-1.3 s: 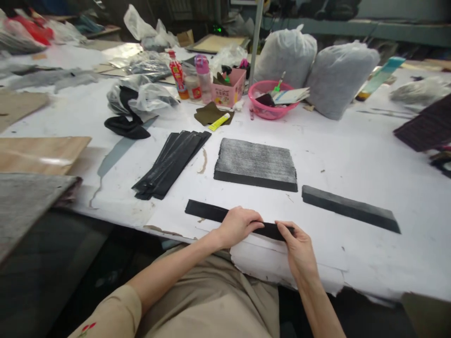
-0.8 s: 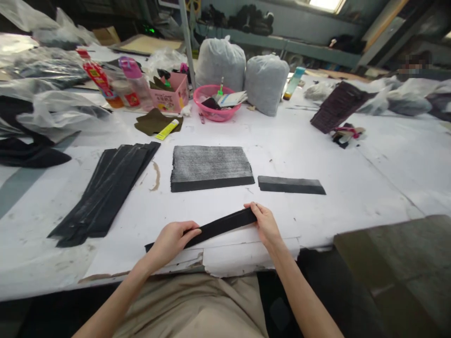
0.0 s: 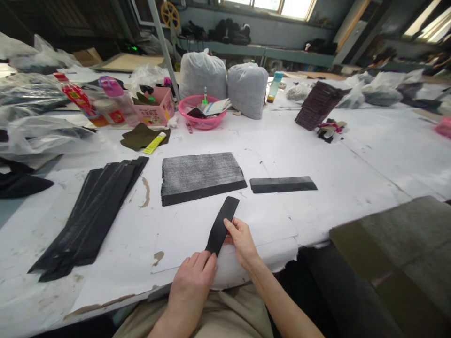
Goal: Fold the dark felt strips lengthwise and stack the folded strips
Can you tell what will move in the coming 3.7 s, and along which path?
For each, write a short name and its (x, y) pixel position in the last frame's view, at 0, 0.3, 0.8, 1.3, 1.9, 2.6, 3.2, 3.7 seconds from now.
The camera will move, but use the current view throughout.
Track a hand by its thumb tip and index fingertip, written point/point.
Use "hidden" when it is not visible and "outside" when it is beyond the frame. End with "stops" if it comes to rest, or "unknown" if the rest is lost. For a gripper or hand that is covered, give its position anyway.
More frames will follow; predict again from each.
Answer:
dark felt strip: (214, 244) (209, 251) (194, 253) (194, 252) (197, 254) (195, 255) (162, 236) (71, 210)
left hand: (210, 265)/(216, 259) (205, 250)/(207, 239) (208, 213)/(209, 219) (208, 215)/(207, 221) (210, 216)/(209, 221) (210, 214)/(208, 220) (194, 225)/(198, 214) (110, 189)/(108, 188)
right hand: (225, 218)/(223, 224) (225, 219)/(221, 222) (218, 217)/(216, 223) (223, 206)/(222, 212) (225, 205)/(224, 212) (230, 204)/(221, 211) (200, 192)/(203, 193) (192, 210)/(192, 213)

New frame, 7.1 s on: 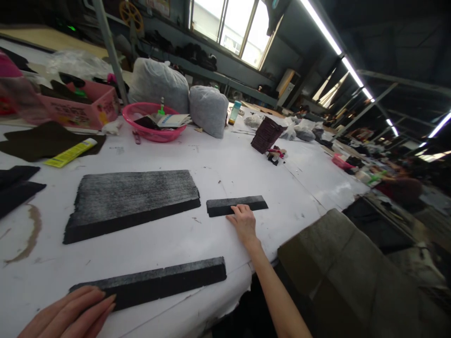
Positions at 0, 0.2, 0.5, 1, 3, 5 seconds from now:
dark felt strip with gray glued edge: hidden (156, 281) (160, 262) stops
narrow dark felt strip: (238, 208) (239, 207) (238, 207) (239, 207) hidden (212, 232)
right hand: (228, 216)/(230, 208) (221, 215)/(220, 209) (215, 215)/(215, 209) (226, 209)/(225, 208) unknown

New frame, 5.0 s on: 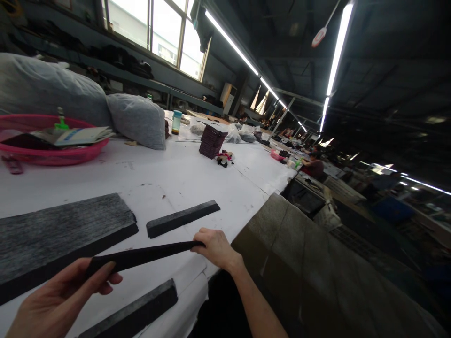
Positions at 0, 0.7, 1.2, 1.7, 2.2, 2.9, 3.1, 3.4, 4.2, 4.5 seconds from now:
narrow dark felt strip: (147, 254) (98, 333) outside (59, 333) (61, 335) outside stops
right hand: (191, 251)/(196, 248) (178, 276)/(182, 274) (164, 286)/(173, 291) (154, 268)/(163, 272) (155, 272)/(168, 276) (153, 275)/(167, 278) stops

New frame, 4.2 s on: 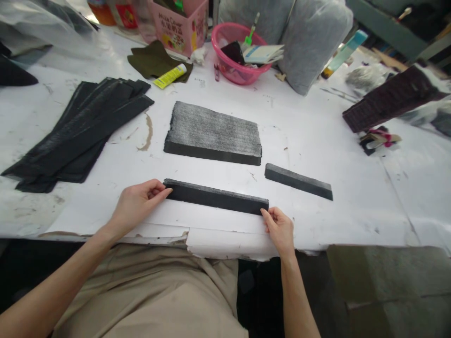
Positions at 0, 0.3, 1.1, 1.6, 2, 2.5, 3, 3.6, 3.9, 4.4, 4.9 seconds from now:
left hand: (171, 192)/(164, 194) (171, 190)/(164, 194) (170, 190)/(164, 195) (170, 190)/(165, 194) (170, 192)/(164, 195) (172, 192)/(164, 193) (172, 192)/(165, 193) (170, 190)/(164, 187) (171, 189)/(161, 188) (171, 189)/(161, 188) (168, 199)/(178, 191)
right hand: (263, 210)/(266, 219) (262, 209)/(266, 218) (261, 209)/(266, 218) (261, 209)/(266, 217) (261, 209)/(265, 218) (263, 208)/(265, 219) (261, 207)/(265, 217) (262, 207)/(270, 211) (262, 208)/(269, 211) (215, 210)/(214, 195) (187, 214)/(185, 194)

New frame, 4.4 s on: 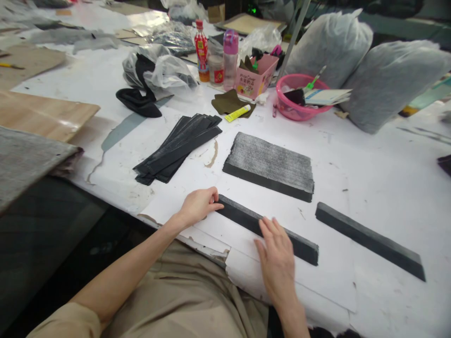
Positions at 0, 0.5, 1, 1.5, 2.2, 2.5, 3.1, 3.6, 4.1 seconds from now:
dark felt strip with gray glued edge: (265, 223) (266, 221) (267, 221) (267, 229) (264, 228) (266, 230) stops
narrow dark felt strip: (264, 228) (265, 228) (265, 228) (265, 234) (266, 234) stops
left hand: (222, 205)/(215, 202) (220, 214)/(228, 209) (218, 212)/(226, 208) (224, 204)/(230, 202) (225, 199)/(227, 201) (226, 198)/(226, 200) (225, 195)/(228, 193) (224, 196)/(231, 194) (225, 197)/(231, 196)
right hand: (260, 239)/(260, 223) (230, 233)/(233, 213) (277, 258)/(289, 236) (301, 273)/(303, 260) (239, 206)/(240, 201) (237, 204)/(240, 201) (237, 203)/(239, 201) (238, 202)/(238, 202) (236, 202)/(234, 198)

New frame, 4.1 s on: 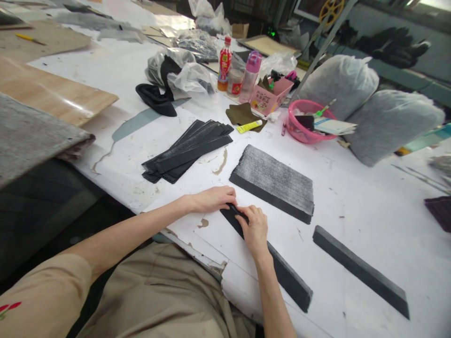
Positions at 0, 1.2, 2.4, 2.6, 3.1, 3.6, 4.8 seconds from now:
dark felt strip with gray glued edge: (268, 250) (263, 243) (263, 246) (260, 246) (254, 235) (253, 234) (244, 224)
narrow dark felt strip: (267, 254) (262, 247) (262, 250) (259, 250) (253, 238) (251, 237) (242, 227)
left hand: (229, 207)/(235, 207) (228, 201)/(230, 204) (226, 206)/(237, 205) (226, 204)/(235, 203) (231, 198)/(234, 198) (235, 205)/(238, 203) (234, 206)/(239, 206)
right hand: (239, 214)/(237, 210) (234, 208)/(233, 204) (239, 213)/(239, 212) (238, 211)/(238, 209) (236, 203)/(236, 203) (239, 207)/(240, 208) (242, 210)/(242, 211)

